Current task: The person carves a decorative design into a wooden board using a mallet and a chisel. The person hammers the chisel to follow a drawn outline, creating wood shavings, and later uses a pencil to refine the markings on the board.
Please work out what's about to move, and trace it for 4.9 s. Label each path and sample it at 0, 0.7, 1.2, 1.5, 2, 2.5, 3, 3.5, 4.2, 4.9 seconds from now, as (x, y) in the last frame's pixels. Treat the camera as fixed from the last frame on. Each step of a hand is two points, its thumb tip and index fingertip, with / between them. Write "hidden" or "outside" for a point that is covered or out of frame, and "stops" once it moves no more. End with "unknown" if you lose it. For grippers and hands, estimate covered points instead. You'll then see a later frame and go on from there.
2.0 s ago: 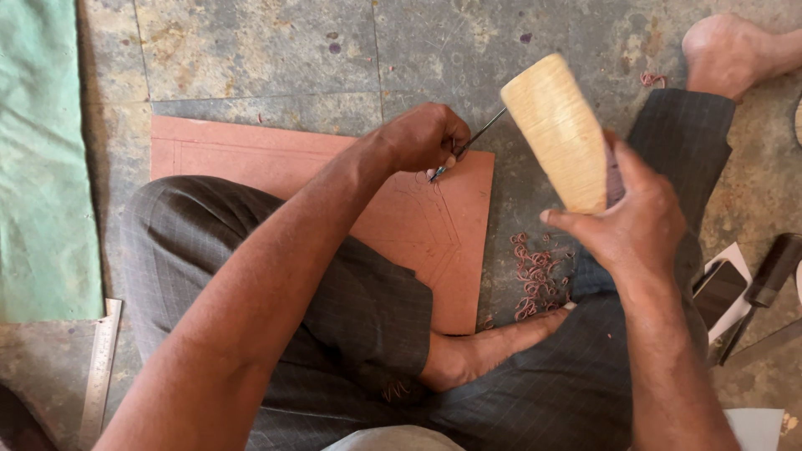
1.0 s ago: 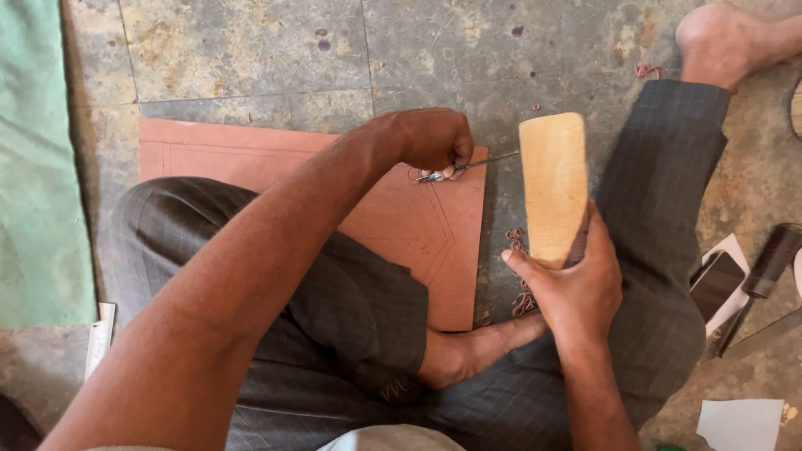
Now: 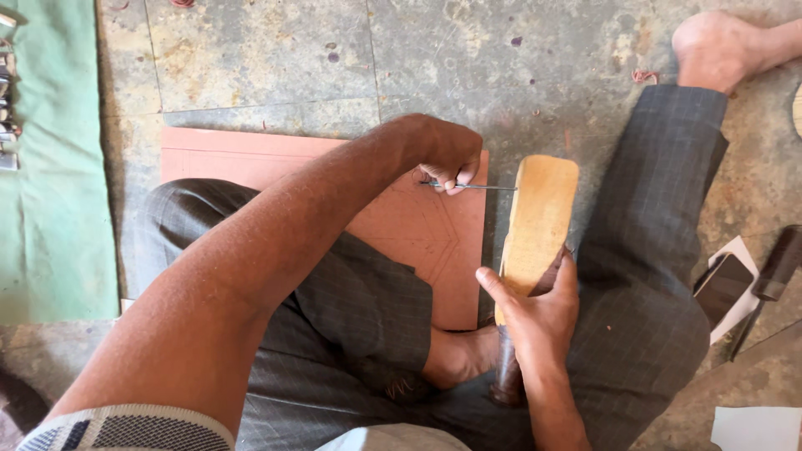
wooden mallet with dark handle: (533, 251) (598, 304) (789, 418) outside (760, 423) outside outside (755, 353) (718, 392) (758, 367)
thin metal chisel: (471, 187) (460, 130) (334, 119) (292, 139) (192, 189) (20, 274) (493, 313) outside (547, 127) hidden
reddish-brown board with drawn design: (385, 217) (385, 217) (385, 217) (396, 251) (448, 304) (389, 211) stops
left hand: (446, 188)/(450, 192) (424, 133)/(429, 136) (307, 139)/(297, 136) (204, 231)/(182, 240) (317, 383)/(309, 324) (84, 318)/outside (433, 235)/(443, 207) (352, 133)/(364, 98) (515, 77)/(515, 81) (386, 80)/(376, 92)
right hand: (481, 272)/(545, 243) (575, 322)/(598, 302) (783, 450)/(752, 385) outside/(774, 395) (767, 424)/(753, 397) outside/(783, 410) outside/(789, 371) (756, 432)/(714, 329) (742, 372)/(705, 350) (759, 419)/(698, 362)

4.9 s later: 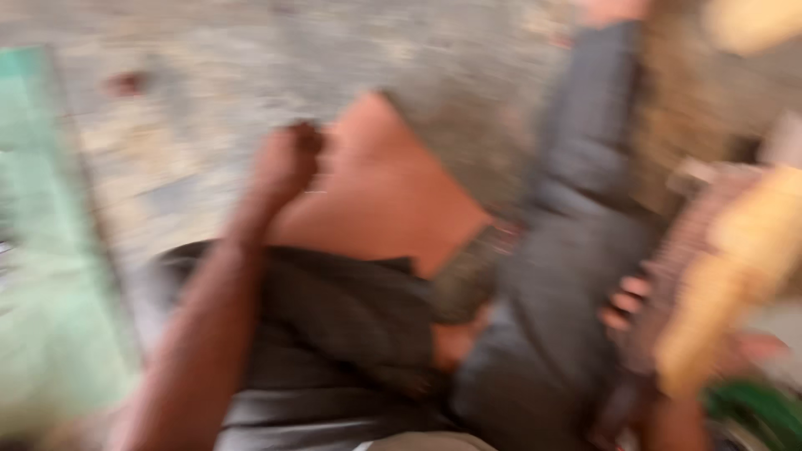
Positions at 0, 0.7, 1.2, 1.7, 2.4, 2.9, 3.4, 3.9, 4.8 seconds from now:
wooden mallet with dark handle: (721, 276) (594, 328) hidden hidden hidden hidden hidden hidden hidden
thin metal chisel: hidden hidden (258, 95) (208, 58) (184, 73) (194, 76) (193, 77) (196, 80) (190, 75)
short pencil: hidden (642, 261) hidden hidden (374, 165) (358, 175) stops
right hand: (733, 325)/(668, 286) (583, 353)/(596, 361) (673, 277)/(678, 277) (683, 158)/(678, 147) (363, 166)/(363, 159) (360, 176)/(350, 168) (357, 178)/(347, 173) stops

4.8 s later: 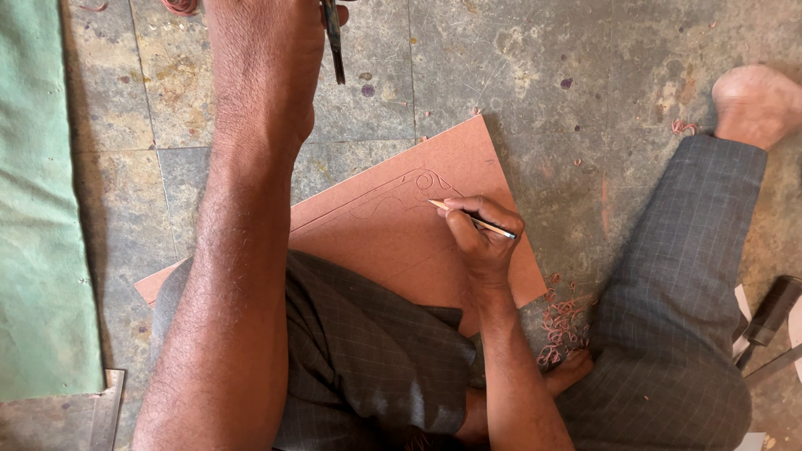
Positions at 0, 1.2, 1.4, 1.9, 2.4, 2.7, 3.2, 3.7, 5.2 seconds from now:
thin metal chisel: (335, 38) (329, 28) (330, 29) (330, 31) (361, 82) (432, 180) (427, 110) (493, 131) (479, 151)
short pencil: (472, 218) (484, 195) (485, 195) (484, 192) (527, 187) hidden hidden hidden hidden
left hand: outside outside outside outside outside/(380, 22) (423, 176)/(406, 194) (438, 124)/(429, 139) (487, 152)/(483, 143) (461, 163)/(467, 160)
right hand: (457, 209)/(449, 202) (468, 191)/(458, 184) (468, 190)/(459, 182) (467, 185)/(459, 178) (508, 177)/(507, 167) (769, 331)/(769, 325) (638, 394)/(642, 386) outside (647, 244)/(657, 172)

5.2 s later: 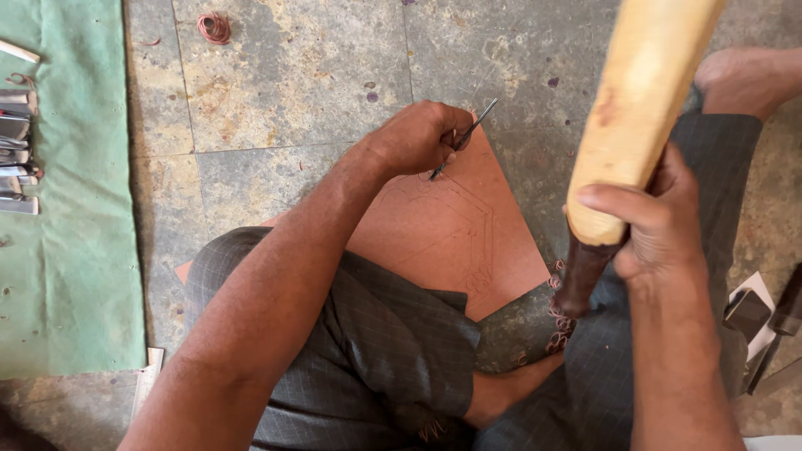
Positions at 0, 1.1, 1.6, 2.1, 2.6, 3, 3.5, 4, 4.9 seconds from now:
wooden mallet with dark handle: (629, 138) (572, 81) (559, 69) (525, 66) (501, 58) (517, 61) (533, 75) (560, 93) (558, 203)
thin metal chisel: (464, 138) (458, 125) (451, 121) (442, 118) (434, 120) (441, 125) (447, 130) (455, 133) (423, 88)
left hand: (450, 151)/(453, 146) (446, 145)/(443, 141) (446, 146)/(440, 138) (435, 140)/(436, 132) (436, 142)/(431, 134) (435, 141)/(433, 136) (435, 148)/(435, 144) (446, 154)/(438, 150) (421, 104)/(419, 98)
right hand: (594, 185)/(608, 130) (549, 165)/(588, 66) (542, 156)/(582, 50) (540, 146)/(558, 37) (540, 131)/(544, 21) (538, 144)/(555, 31) (543, 160)/(570, 54) (554, 179)/(590, 84) (550, 218)/(546, 192)

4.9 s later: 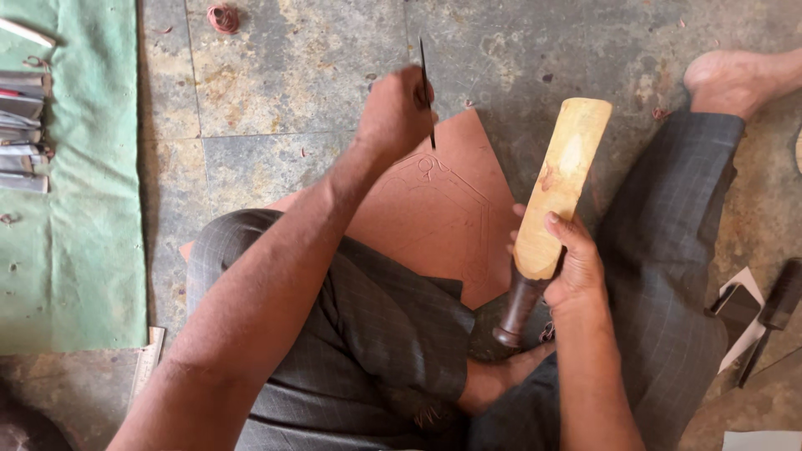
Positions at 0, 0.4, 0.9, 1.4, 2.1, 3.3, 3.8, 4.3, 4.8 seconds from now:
wooden mallet with dark handle: (554, 207) (569, 173) (547, 105) (520, 82) (517, 63) (529, 88) (543, 106) (549, 113) (561, 125)
thin metal chisel: (427, 93) (439, 112) (437, 113) (435, 114) (444, 120) (453, 132) (458, 140) (461, 144) (464, 148)
left hand: (424, 107)/(423, 102) (439, 136)/(434, 124) (439, 137)/(433, 124) (439, 137)/(434, 125) (445, 145)/(439, 134) (441, 145)/(445, 144) (444, 153)/(447, 151) (446, 160)/(447, 158) (449, 164)/(449, 160)
right hand: (547, 221)/(542, 197) (554, 186)/(557, 160) (527, 171)/(564, 96) (514, 165)/(543, 80) (520, 138)/(549, 32) (535, 154)/(568, 54) (537, 173)/(580, 85) (539, 184)/(587, 104) (539, 194)/(591, 117)

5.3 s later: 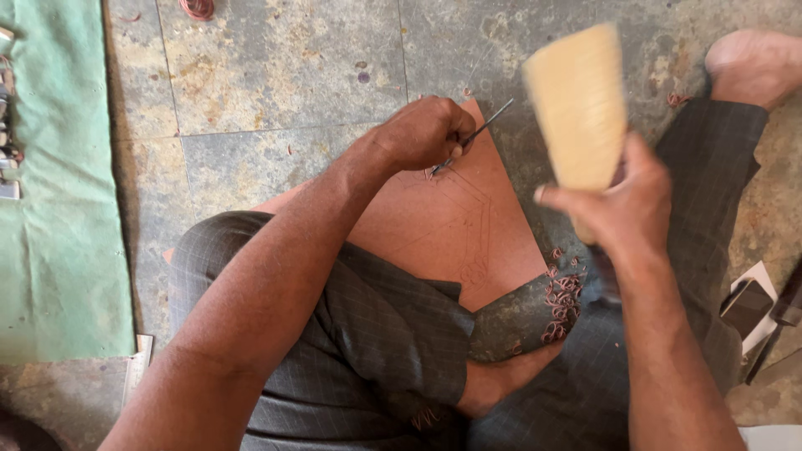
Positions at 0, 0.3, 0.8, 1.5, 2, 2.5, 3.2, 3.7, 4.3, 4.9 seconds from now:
wooden mallet with dark handle: (581, 123) (566, 140) (564, 152) (572, 181) (563, 195) (549, 211) (536, 230) (529, 252) (525, 254) (514, 253)
thin metal chisel: (471, 137) (472, 139) (473, 145) (474, 148) (476, 153) (474, 156) (475, 163) (472, 152) (470, 138) (466, 159)
left hand: (454, 151)/(454, 152) (454, 152)/(455, 154) (453, 156)/(456, 157) (454, 158)/(456, 164) (457, 159)/(456, 166) (449, 156)/(452, 169) (442, 163)/(453, 172) (420, 85)/(426, 92) (440, 134)/(453, 140) (434, 155)/(442, 167)
right hand: (543, 189)/(599, 122) (537, 196)/(598, 134) (529, 205)/(594, 154) (517, 215)/(573, 189) (508, 224)/(566, 208) (500, 233)/(557, 221) (489, 242)/(532, 232) (498, 250)/(530, 239) (501, 256)/(522, 241) (485, 258)/(508, 242)

